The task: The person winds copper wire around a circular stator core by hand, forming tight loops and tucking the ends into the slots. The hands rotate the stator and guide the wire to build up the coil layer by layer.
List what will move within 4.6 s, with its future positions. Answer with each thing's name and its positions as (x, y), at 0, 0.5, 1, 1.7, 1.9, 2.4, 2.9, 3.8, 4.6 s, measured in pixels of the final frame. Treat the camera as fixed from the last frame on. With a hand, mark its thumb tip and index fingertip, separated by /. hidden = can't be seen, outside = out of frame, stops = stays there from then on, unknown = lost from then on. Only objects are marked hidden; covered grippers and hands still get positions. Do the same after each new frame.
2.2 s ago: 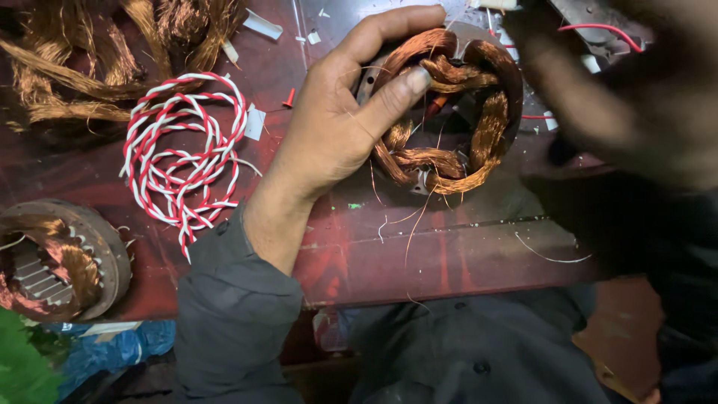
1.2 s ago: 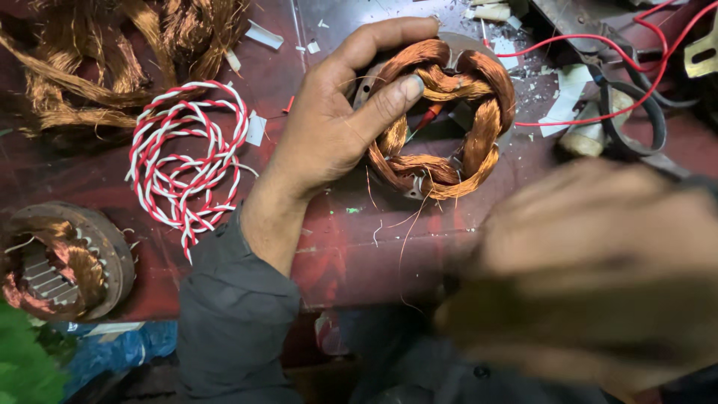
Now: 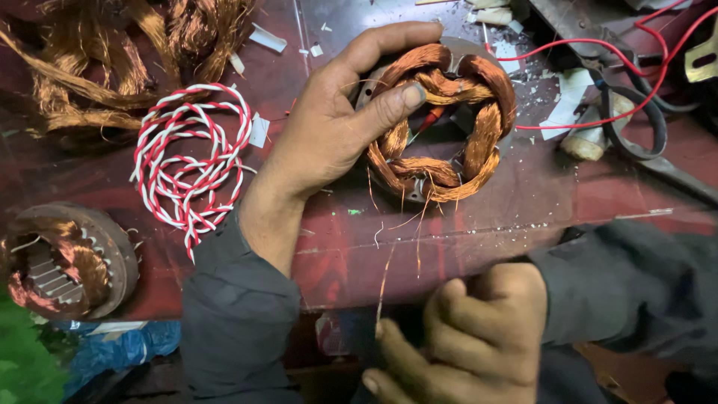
stator core with copper windings: (440, 120) (436, 116) (439, 112) (433, 114) (432, 111) (430, 114) (426, 113) (434, 114) (450, 123)
left hand: (420, 93)/(425, 42) (416, 93)/(421, 43) (403, 107)/(424, 33) (386, 71)/(415, 33) (387, 65)/(417, 35) (379, 74)/(406, 39) (366, 62)/(395, 39) (383, 110)/(375, 64) (350, 59)/(369, 21)
right hand: (390, 364)/(363, 373) (611, 181)/(639, 175) (517, 86)/(575, 32) (455, 105)/(467, 48) (454, 95)/(465, 43) (450, 91)/(465, 29) (455, 93)/(468, 37) (485, 54)/(486, 9) (518, 26)/outside

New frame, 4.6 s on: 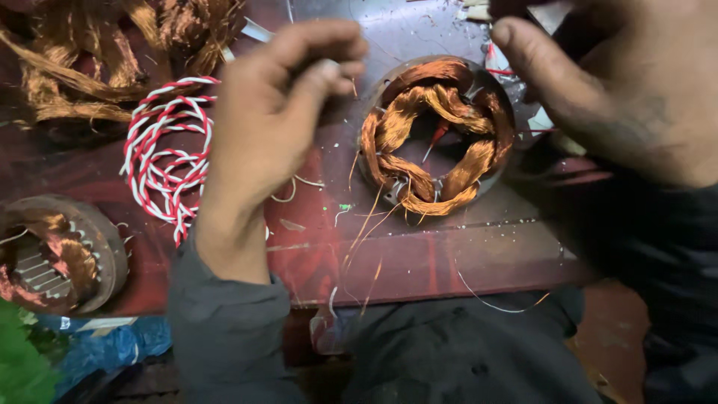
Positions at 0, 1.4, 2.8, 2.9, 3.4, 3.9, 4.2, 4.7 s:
stator core with copper windings: (436, 135) (428, 135) (427, 141) (427, 141) (425, 147) (415, 143) (415, 144) (424, 150)
left hand: (333, 68)/(352, 28) (398, 228)/(402, 205) (339, 65)/(316, 54) (373, 119)/(344, 60) (415, 210)/(394, 57) (421, 189)/(388, 57) (425, 189)/(388, 70) (422, 197)/(394, 74)
right hand: (505, 36)/(510, 6) (478, 131)/(447, 75) (518, 95)/(495, 70) (505, 127)/(476, 75) (469, 203)/(410, 82) (437, 178)/(395, 75) (430, 175)/(393, 82) (459, 190)/(414, 82)

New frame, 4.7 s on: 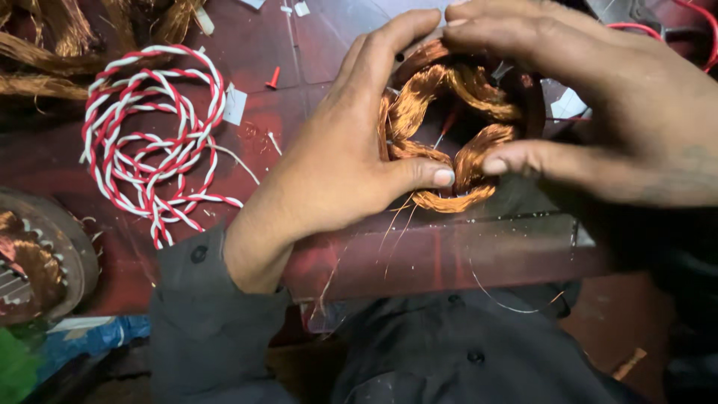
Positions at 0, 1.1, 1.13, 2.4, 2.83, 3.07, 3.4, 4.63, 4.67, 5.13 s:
stator core with copper windings: (460, 121) (425, 79) (426, 79) (444, 80) (441, 67) (446, 76) (440, 72) (437, 61) stops
left hand: (449, 176)/(434, 16) (410, 144)/outside (411, 143)/outside (338, 71)/(397, 38) outside (405, 195)/(376, 29) (407, 187)/(393, 2) (354, 40)/outside (356, 38)/outside (381, 78)/outside
right hand: (495, 170)/(460, 28) (455, 133)/(450, 43) (456, 134)/(451, 44) (490, 143)/(513, 26) (482, 145)/(509, 28) (481, 140)/(508, 20) (483, 137)/(506, 18) (472, 131)/(499, 16) (474, 132)/(496, 20) (477, 117)/(493, 5)

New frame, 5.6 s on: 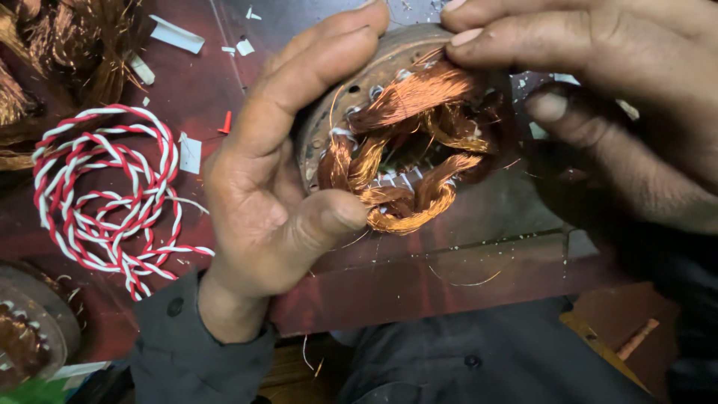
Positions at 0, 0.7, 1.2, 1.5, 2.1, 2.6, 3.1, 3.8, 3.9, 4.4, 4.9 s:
stator core with copper windings: (404, 128) (411, 124) (415, 133) (413, 131) (413, 127) (426, 130) (427, 133) (425, 127) (427, 129) (441, 136) (430, 145)
left hand: (361, 217)/(349, 56) (369, 222)/(347, 58) (375, 217)/(347, 56) (370, 226)/(343, 60) (392, 219)/(361, 61) (439, 211)/(414, 63) (414, 203)/(404, 75) (415, 205)/(418, 92) (418, 209)/(414, 100) (402, 179)/(416, 112) (341, 129)/(368, 94)

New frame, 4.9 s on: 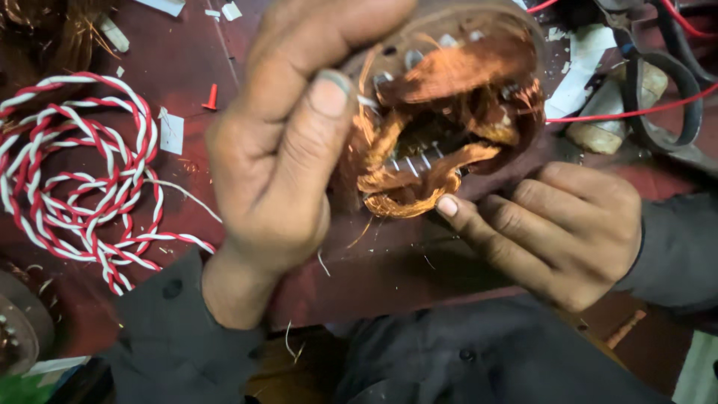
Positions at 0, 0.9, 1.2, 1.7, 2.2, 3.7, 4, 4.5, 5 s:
stator core with copper windings: (443, 107) (432, 81) (432, 85) (440, 91) (458, 103) (507, 131) (503, 124) (506, 107) (475, 112)
left hand: (343, 85)/(374, 46) (306, 56)/(336, 30) (299, 48)/(326, 25) (327, 80)/(351, 32) (413, 142)/(432, 44) (454, 206)/(482, 118) (451, 193)/(464, 112) (448, 157)/(467, 100) (418, 159)/(453, 77)
right hand: (474, 208)/(450, 193) (531, 205)/(514, 161) (534, 204)/(522, 161) (470, 191)/(462, 146) (459, 184)/(474, 144) (523, 190)/(484, 171) (535, 194)/(498, 175) (511, 179)/(483, 160) (471, 181)/(480, 151)

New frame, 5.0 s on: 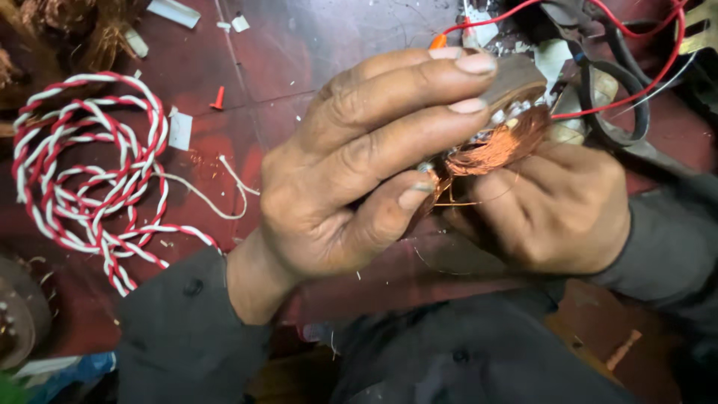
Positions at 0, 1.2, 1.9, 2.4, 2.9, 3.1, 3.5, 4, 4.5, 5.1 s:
stator core with copper windings: (477, 132) (472, 144) (466, 136) (455, 135) (441, 138) (442, 140) (435, 131) (440, 131) (442, 132) (447, 124)
left hand: (433, 173)/(466, 103) (381, 117)/(411, 76) (366, 99)/(398, 67) (367, 96)/(393, 66) (386, 123)/(403, 81) (403, 124)/(424, 81) (448, 123)/(471, 83) (461, 126)/(483, 84) (461, 124)/(481, 86) (405, 107)/(417, 75)
right hand: (467, 194)/(477, 167) (492, 212)/(486, 181) (476, 202)/(477, 174) (452, 210)/(469, 175) (470, 207)/(474, 159) (480, 219)/(465, 190) (460, 217)/(448, 190) (457, 208)/(469, 194) (474, 200)/(473, 187) (498, 204)/(501, 182)

